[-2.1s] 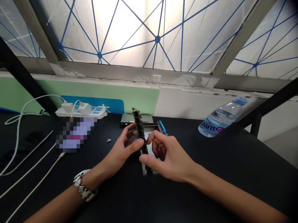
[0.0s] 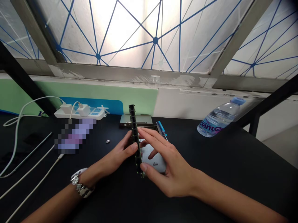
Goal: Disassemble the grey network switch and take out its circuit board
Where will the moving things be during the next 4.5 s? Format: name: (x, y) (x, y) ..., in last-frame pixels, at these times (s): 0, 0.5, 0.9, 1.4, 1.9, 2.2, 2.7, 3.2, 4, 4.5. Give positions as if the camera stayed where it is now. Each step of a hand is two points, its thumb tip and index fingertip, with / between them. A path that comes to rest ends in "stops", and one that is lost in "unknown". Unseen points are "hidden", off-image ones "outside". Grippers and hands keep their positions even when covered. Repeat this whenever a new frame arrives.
green circuit board: (136, 140) (142, 129) (146, 130) (148, 142) (153, 136) (158, 135) (154, 147) (144, 133) (140, 126) (144, 140)
left hand: (134, 141)/(142, 130) (127, 126)/(134, 123) (144, 157)/(143, 125) (150, 177)/(152, 134) (144, 156)/(144, 126) (148, 151)/(145, 131) (142, 153)/(133, 120) (132, 138)/(122, 111) (117, 120)/(125, 127) (136, 137)/(140, 136)
right hand: (144, 167)/(136, 130) (151, 139)/(146, 123) (148, 138)/(142, 130) (144, 143)/(139, 134) (152, 130)/(148, 125) (151, 135)/(152, 122) (152, 137)/(148, 122) (152, 135)/(152, 134) (156, 131)/(154, 125) (158, 141)/(145, 125)

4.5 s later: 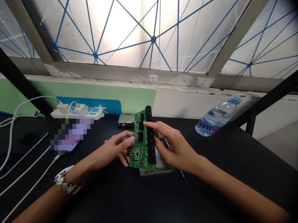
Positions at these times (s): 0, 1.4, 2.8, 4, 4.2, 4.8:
green circuit board: (142, 139) (140, 131) (148, 133) (140, 133) (140, 135) (142, 126)
left hand: (135, 136)/(139, 136) (121, 124)/(135, 128) (141, 141)/(144, 136) (129, 133)/(120, 117) (132, 137)/(127, 137) (126, 124)/(128, 133)
right hand: (157, 141)/(143, 125) (150, 136)/(149, 124) (149, 132)/(148, 123) (147, 138)/(145, 126) (146, 141)/(147, 128) (151, 131)/(151, 130)

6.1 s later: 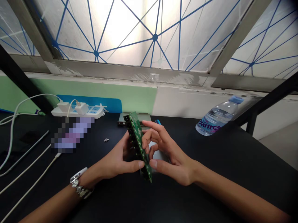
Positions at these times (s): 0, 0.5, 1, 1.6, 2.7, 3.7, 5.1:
green circuit board: (138, 146) (135, 144) (131, 143) (136, 132) (148, 145) (149, 151) (151, 150)
grey metal switch tray: (157, 155) (157, 155) (157, 155) (157, 155) (157, 155) (155, 170) (153, 151)
left hand: (147, 163)/(145, 140) (130, 143)/(143, 136) (128, 131)/(144, 142) (121, 122)/(131, 124) (140, 137)/(139, 132) (143, 151)/(141, 146) (147, 180)/(138, 159)
right hand: (151, 167)/(142, 122) (141, 191)/(140, 133) (137, 176)/(141, 131) (148, 135)/(149, 120) (156, 140)/(156, 123) (158, 148)/(151, 134) (166, 154)/(157, 132)

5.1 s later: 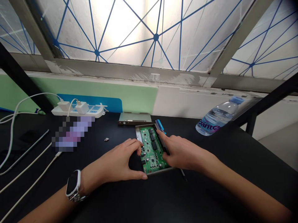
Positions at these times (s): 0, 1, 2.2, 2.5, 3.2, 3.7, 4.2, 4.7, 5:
green circuit board: (151, 150) (152, 150) (141, 149) stops
grey metal switch tray: (153, 151) (154, 151) (143, 150) stops
blue-handled screwdriver: (163, 131) (163, 131) (163, 131) (163, 131) (163, 131) (168, 147) (162, 122) (167, 116) (167, 116)
small screw: hidden hidden hidden hidden hidden (135, 135) (131, 130) stops
left hand: (147, 180)/(138, 158) (146, 177)/(139, 159) (109, 140)/(108, 138) (107, 140)/(107, 140) (135, 137)/(135, 139) (137, 135)/(135, 136) (132, 128)/(132, 132) stops
right hand: (166, 153)/(157, 131) (162, 146)/(159, 130) (151, 145)/(148, 128) (150, 146)/(146, 130) (151, 138)/(152, 132) (163, 142)/(170, 145) (161, 116)/(164, 119) stops

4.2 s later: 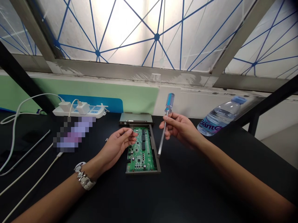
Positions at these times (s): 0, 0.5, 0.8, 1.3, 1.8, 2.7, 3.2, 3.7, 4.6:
green circuit board: (141, 149) (141, 149) (141, 149) (141, 149) (141, 149) (145, 156) stops
grey metal switch tray: (142, 150) (142, 150) (142, 150) (142, 150) (142, 150) (147, 157) stops
blue-handled screwdriver: (165, 123) (170, 117) (170, 117) (172, 119) (171, 106) (166, 106) (161, 104) (159, 105) (159, 105)
small screw: (133, 130) (133, 132) (133, 131) (133, 131) (132, 130) (152, 139) (149, 133) (148, 133) hidden
left hand: (134, 129)/(133, 132) (133, 129)/(132, 133) (133, 130)/(134, 134) (132, 130)/(133, 133) (132, 129)/(133, 132) (150, 168)/(147, 143) (151, 168)/(148, 144) (151, 168)/(148, 144) (147, 137)/(146, 133)
right hand: (163, 116)/(166, 119) (164, 117)/(166, 119) (164, 117)/(165, 119) (164, 121)/(167, 122) (154, 116)/(150, 116) (157, 111)/(161, 115) (152, 113)/(154, 115) (150, 114)/(153, 117) (147, 114)/(154, 119)

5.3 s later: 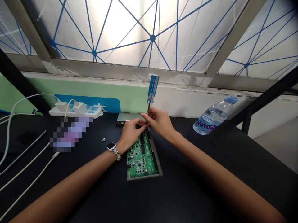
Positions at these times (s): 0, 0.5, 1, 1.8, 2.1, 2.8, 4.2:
right hand: (142, 115)/(150, 120) (146, 116)/(141, 112) (146, 116)/(147, 118) (147, 115)/(142, 113) (146, 115)/(146, 116) (145, 116)/(142, 111) (146, 116)/(145, 118)

